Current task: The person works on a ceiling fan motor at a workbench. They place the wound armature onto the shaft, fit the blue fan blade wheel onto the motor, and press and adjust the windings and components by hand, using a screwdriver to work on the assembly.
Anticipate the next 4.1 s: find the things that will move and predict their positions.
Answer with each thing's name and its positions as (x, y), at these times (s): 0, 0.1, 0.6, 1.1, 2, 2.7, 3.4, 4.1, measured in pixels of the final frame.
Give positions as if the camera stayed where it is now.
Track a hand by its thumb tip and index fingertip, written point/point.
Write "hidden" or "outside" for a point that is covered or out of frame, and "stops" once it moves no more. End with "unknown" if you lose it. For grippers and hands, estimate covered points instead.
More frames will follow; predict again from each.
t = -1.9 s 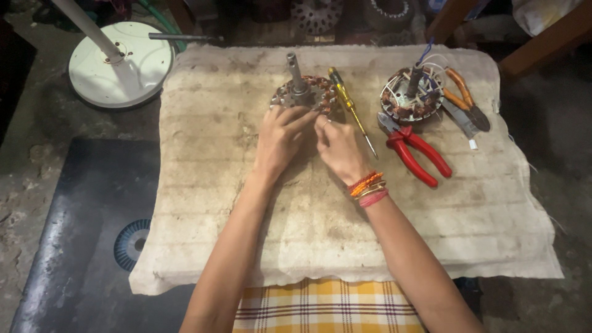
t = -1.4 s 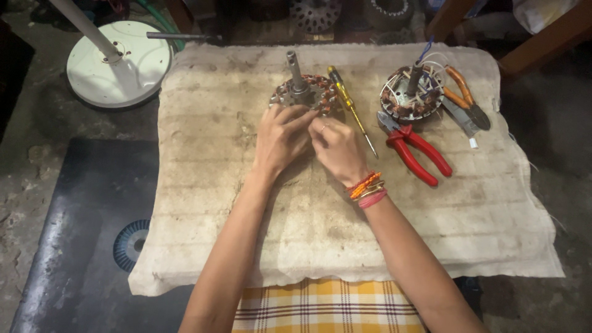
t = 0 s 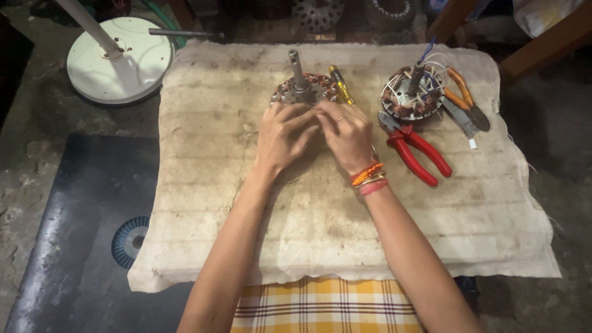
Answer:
left hand: (312, 131)/(315, 112) (310, 134)/(313, 108) (305, 128)/(320, 111) (309, 130)/(324, 107) (304, 130)/(320, 107) (305, 138)/(322, 109) (261, 105)/(268, 109) (285, 123)/(280, 96)
right hand: (317, 112)/(316, 107) (320, 112)/(322, 105) (333, 105)/(343, 89) (339, 117)/(362, 96) (326, 127)/(330, 120) (326, 128)/(335, 125) (348, 105)/(357, 99) (330, 117)/(359, 93)

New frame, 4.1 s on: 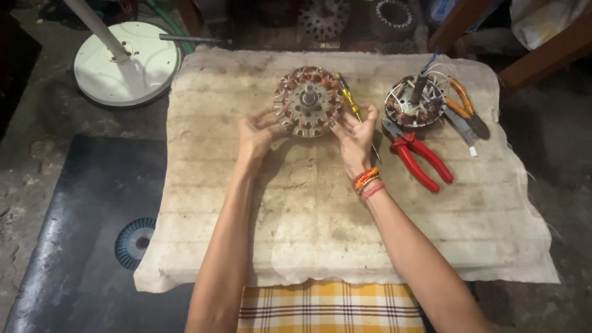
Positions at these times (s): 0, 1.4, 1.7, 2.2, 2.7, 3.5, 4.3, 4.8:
copper-wound fan stator with steel shaft: (308, 102) (290, 105) (282, 100) (241, 91) (241, 93) (301, 109) stops
blue plastic spool of copper wire: (139, 243) (139, 243) (139, 243) (139, 243) (139, 243) (139, 243) (139, 243) (114, 228)
left hand: (288, 128)/(283, 101) (268, 113)/(271, 99) (257, 113)/(262, 106) (218, 104)/(225, 100) (221, 107)/(207, 97) (280, 115)/(267, 96) (150, 264)/(130, 276) (95, 228)/(73, 234)
right hand: (332, 123)/(362, 100) (353, 131)/(357, 104) (356, 133)/(363, 97) (353, 125)/(359, 98) (358, 129)/(368, 98) (356, 131)/(366, 99) (348, 121)/(354, 93) (344, 120)/(346, 96)

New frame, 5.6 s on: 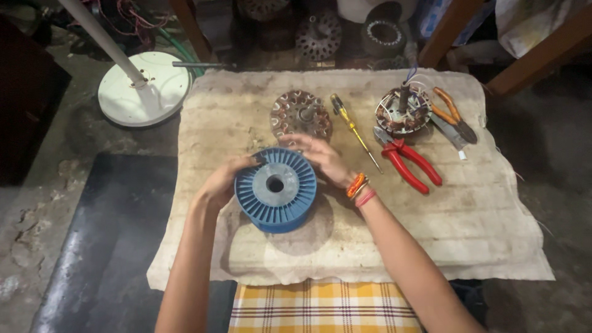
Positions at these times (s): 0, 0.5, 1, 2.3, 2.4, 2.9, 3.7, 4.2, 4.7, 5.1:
blue plastic spool of copper wire: (276, 189) (258, 179) (228, 191) hidden hidden hidden hidden hidden hidden hidden
left hand: (255, 160)/(263, 162) (223, 163)/(230, 166) (210, 156)/(219, 153) (208, 158)/(231, 121) (284, 162)/(278, 119) (255, 96)/(244, 86) (304, 131)/(315, 130) (332, 159)/(335, 120) (316, 147)/(322, 130) (310, 155)/(317, 135)
right hand: (299, 153)/(283, 138) (339, 126)/(337, 117) (356, 115)/(357, 111) (332, 124)/(332, 122) (331, 126)/(330, 123) (342, 126)/(339, 119) (335, 131)/(334, 122) (343, 130)/(342, 121) (343, 129)/(341, 121) (334, 133)/(333, 127)

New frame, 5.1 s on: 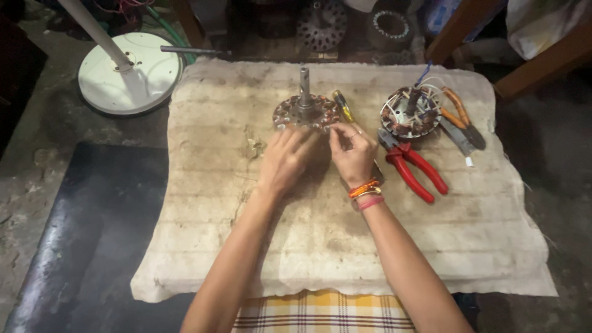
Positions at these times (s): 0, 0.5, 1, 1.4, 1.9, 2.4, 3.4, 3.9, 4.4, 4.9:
left hand: (307, 152)/(315, 131) (307, 151)/(311, 131) (306, 139)/(308, 127) (305, 138)/(309, 127) (299, 142)/(308, 125) (304, 141)/(309, 131) (297, 155)/(303, 140) (310, 160)/(306, 165) (309, 157)/(308, 153) (317, 151)/(310, 150)
right hand: (333, 130)/(332, 123) (333, 125)/(335, 122) (331, 126)/(332, 121) (326, 131)/(326, 127) (316, 147)/(310, 140) (320, 139)/(314, 140) (320, 128)/(330, 118) (322, 122)/(337, 113) (327, 124)/(343, 108) (326, 125)/(340, 105)

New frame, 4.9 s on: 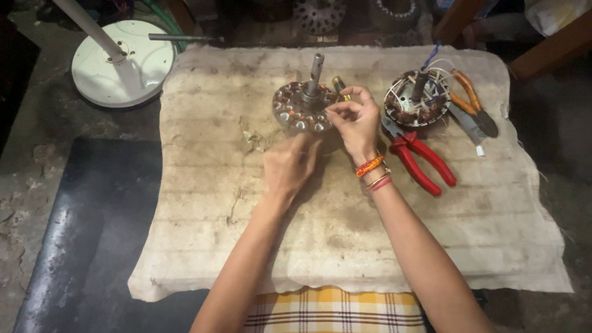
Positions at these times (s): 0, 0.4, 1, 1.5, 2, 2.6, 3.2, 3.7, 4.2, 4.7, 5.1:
left hand: (318, 141)/(312, 140) (314, 148)/(317, 145) (324, 148)/(324, 115) (307, 132)/(312, 113) (310, 135)/(310, 113) (308, 137)/(310, 111) (304, 143)/(309, 111) (306, 143)/(309, 112) (307, 144)/(309, 111) (310, 138)/(310, 111) (308, 136)/(310, 110)
right hand: (328, 113)/(342, 92) (328, 113)/(341, 94) (330, 113)/(344, 91) (345, 101)/(350, 95) (313, 149)/(326, 146) (309, 148)/(306, 142) (332, 133)/(334, 120) (334, 125)/(335, 119) (339, 127)/(344, 121) stops

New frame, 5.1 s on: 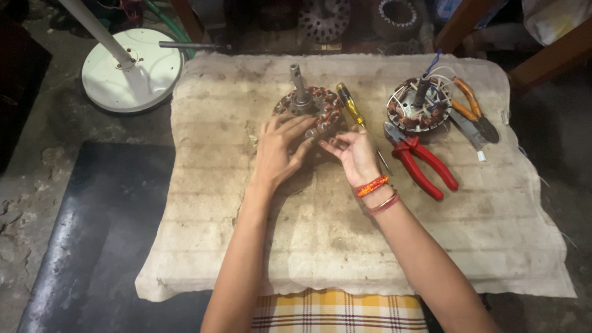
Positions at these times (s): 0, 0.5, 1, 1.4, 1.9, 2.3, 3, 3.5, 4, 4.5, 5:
blue plastic spool of copper wire: hidden hidden hidden hidden hidden hidden (144, 165) (175, 121) (216, 98) (212, 101) (212, 101)
left hand: (312, 141)/(313, 116) (308, 142)/(313, 118) (310, 142)/(314, 118) (316, 146)/(314, 117) (305, 143)/(295, 112) (282, 141)/(261, 149) (89, 26)/(94, 40) (104, 29)/(178, 36) (274, 143)/(261, 113) (279, 211)/(278, 195) (328, 154)/(337, 122)
right hand: (342, 136)/(348, 126) (336, 149)/(339, 127) (341, 135)/(349, 122) (340, 126)/(351, 122) (337, 123)/(350, 119) (338, 128)/(349, 117) (329, 131)/(341, 120) (343, 127)/(355, 116) (341, 127)/(350, 116) (341, 138)/(345, 121) (344, 148)/(350, 136)

